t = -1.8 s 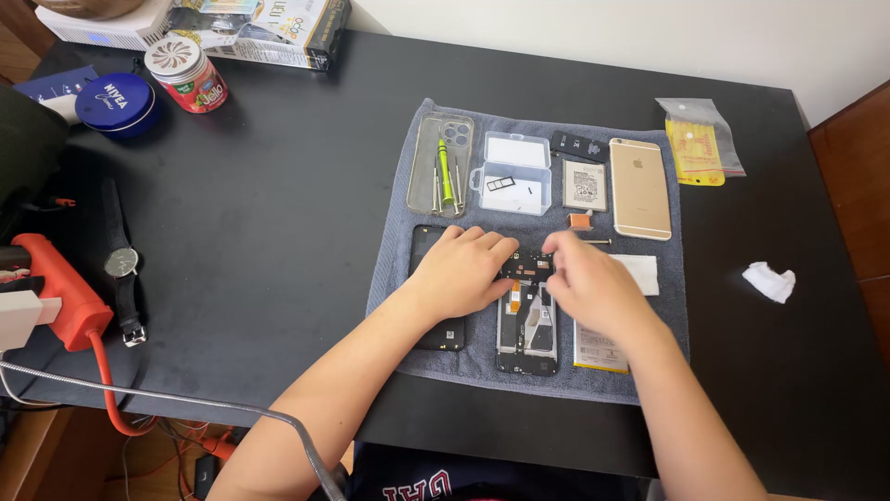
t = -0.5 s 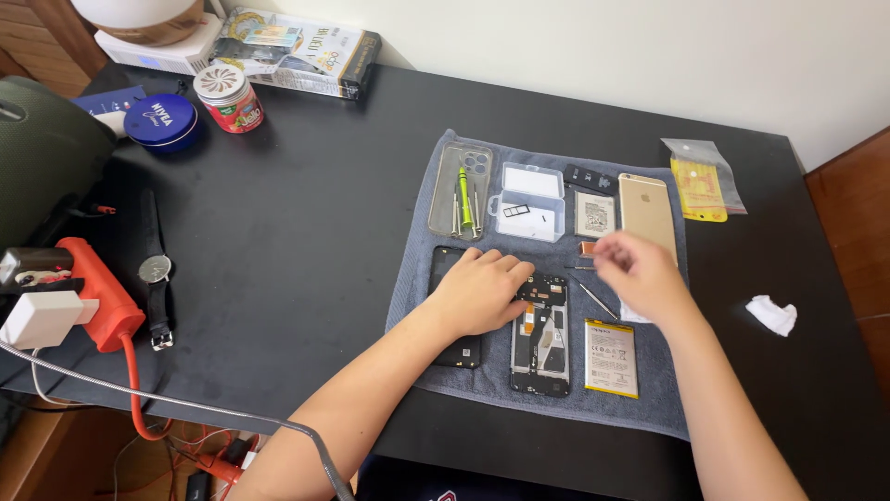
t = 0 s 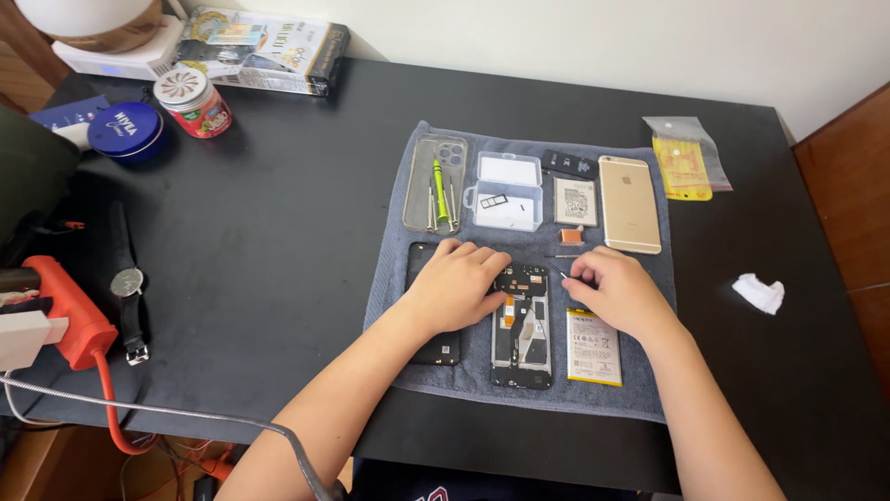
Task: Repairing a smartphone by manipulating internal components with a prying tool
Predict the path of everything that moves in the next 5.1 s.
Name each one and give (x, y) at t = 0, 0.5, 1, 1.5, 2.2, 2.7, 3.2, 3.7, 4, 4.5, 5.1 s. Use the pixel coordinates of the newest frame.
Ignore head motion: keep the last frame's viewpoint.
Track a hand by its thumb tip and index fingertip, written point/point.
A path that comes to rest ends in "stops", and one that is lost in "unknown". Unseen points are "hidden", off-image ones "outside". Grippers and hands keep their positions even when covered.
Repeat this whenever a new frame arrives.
thin silver metal prying tool: (567, 277) (568, 278) (569, 279) (569, 277) (569, 278) (569, 278) (569, 278) (568, 278) (570, 279) (567, 277) (573, 252)
right hand: (571, 288)/(575, 280) (571, 288)/(577, 285) (571, 286)/(578, 284) (570, 288)/(578, 286) (570, 287)/(578, 283) (571, 287)/(578, 284) (570, 286)/(577, 283) (570, 288)/(577, 284) (573, 292)/(578, 284) (577, 289)/(581, 287) (587, 253)/(576, 251)

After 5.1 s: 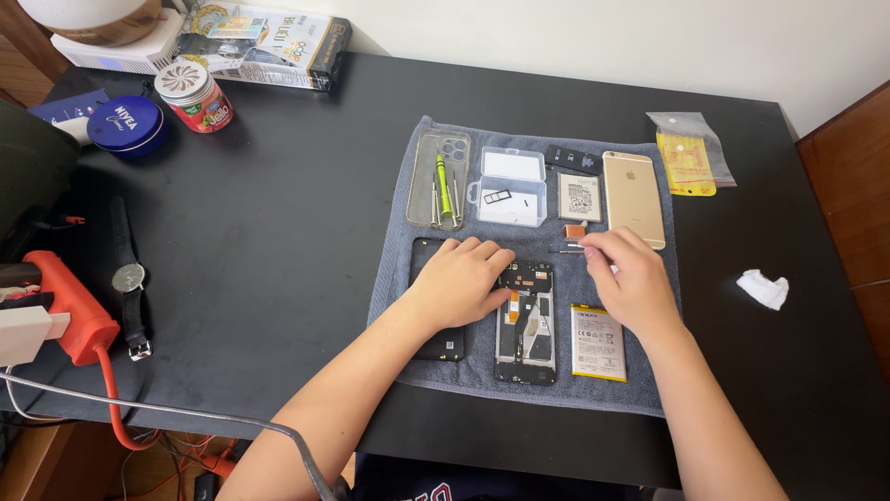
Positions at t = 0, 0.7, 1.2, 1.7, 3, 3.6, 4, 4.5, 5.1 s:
thin silver metal prying tool: (577, 246) (570, 259) (568, 261) (568, 261) (548, 273) (550, 270) (549, 266) (571, 256) (578, 266)
right hand: (592, 248)/(580, 246) (591, 258)/(575, 260) (587, 261)/(571, 262) (587, 260)/(571, 261) (560, 277)/(550, 274) (565, 277)/(556, 274) (565, 273)/(557, 274) (590, 262)/(579, 261) (597, 269)/(587, 269)

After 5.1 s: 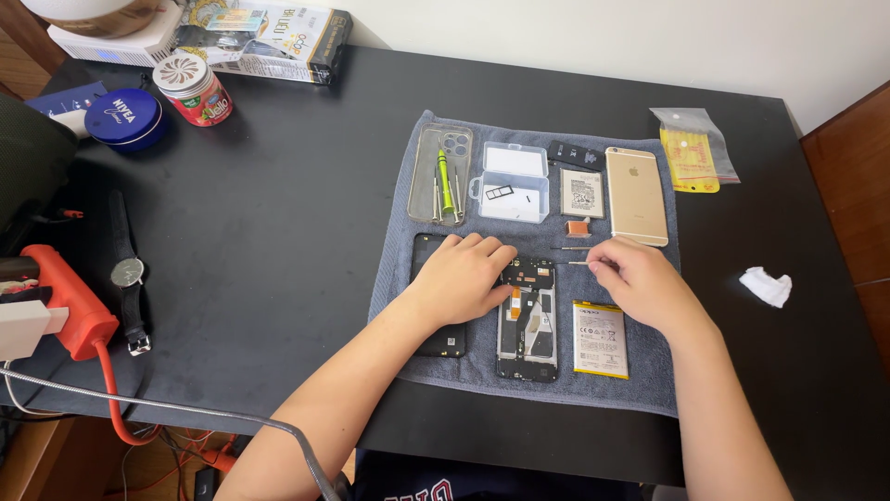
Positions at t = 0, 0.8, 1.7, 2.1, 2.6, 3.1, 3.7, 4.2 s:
thin silver metal prying tool: (580, 263) (550, 285) (559, 260) (552, 258) (548, 261) (540, 258) (538, 278) (574, 238)
left hand: (506, 291)/(509, 257) (507, 290)/(509, 256) (507, 291)/(509, 257) (506, 291)/(508, 257) (508, 290)/(511, 253) (505, 288)/(517, 226) (508, 304)/(521, 222) (507, 290)/(521, 230)
right hand: (600, 266)/(589, 266) (571, 284)/(563, 286) (576, 264)/(568, 264) (567, 261)/(561, 261) (562, 265)/(555, 264) (553, 263)/(547, 259) (551, 275)/(543, 279) (589, 247)/(579, 240)

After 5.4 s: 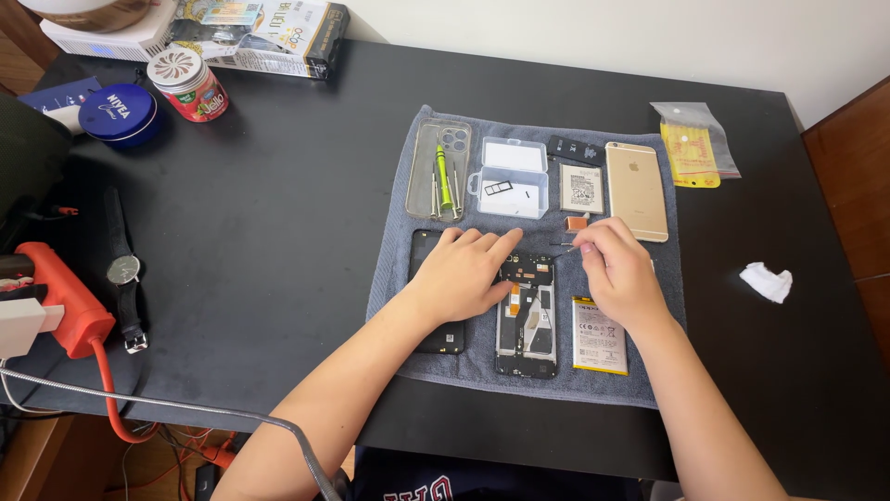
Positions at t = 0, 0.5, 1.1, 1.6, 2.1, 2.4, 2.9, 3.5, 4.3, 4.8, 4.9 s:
right hand: (590, 242)/(574, 247) (589, 244)/(574, 249) (588, 244)/(573, 248) (589, 244)/(574, 249) (583, 245)/(569, 244) (581, 246)/(570, 237) (574, 241)/(565, 236) (568, 238)/(560, 235) (572, 232)/(560, 227) (578, 240)/(562, 229) (578, 241)/(562, 229)

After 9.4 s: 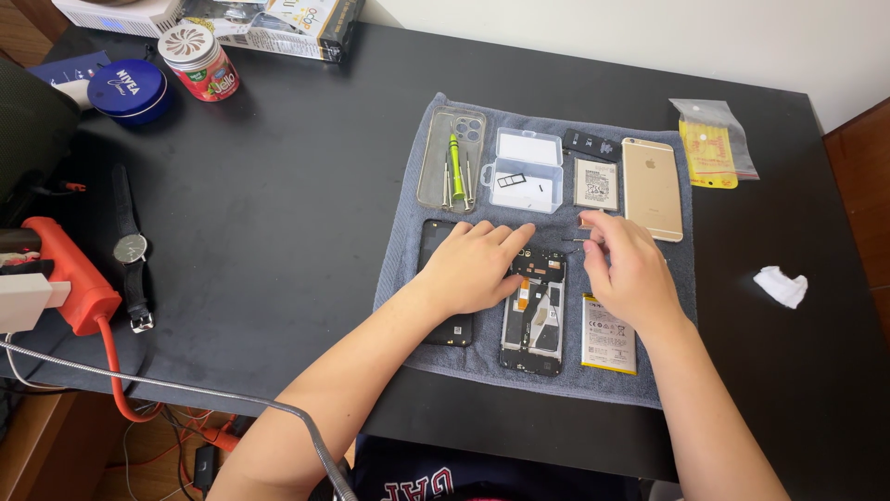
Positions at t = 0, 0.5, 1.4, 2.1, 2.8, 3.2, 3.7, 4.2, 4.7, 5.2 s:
thin silver metal prying tool: hidden hidden hidden hidden hidden hidden hidden hidden (584, 246) (559, 253)
right hand: (592, 241)/(582, 219) (585, 240)/(578, 229) (590, 249)/(578, 230) (589, 244)/(580, 229) (588, 243)/(580, 227) (590, 248)/(580, 229) (590, 243)/(582, 228) (605, 241)/(595, 224) (594, 260)/(587, 245) (565, 256)/(558, 247)

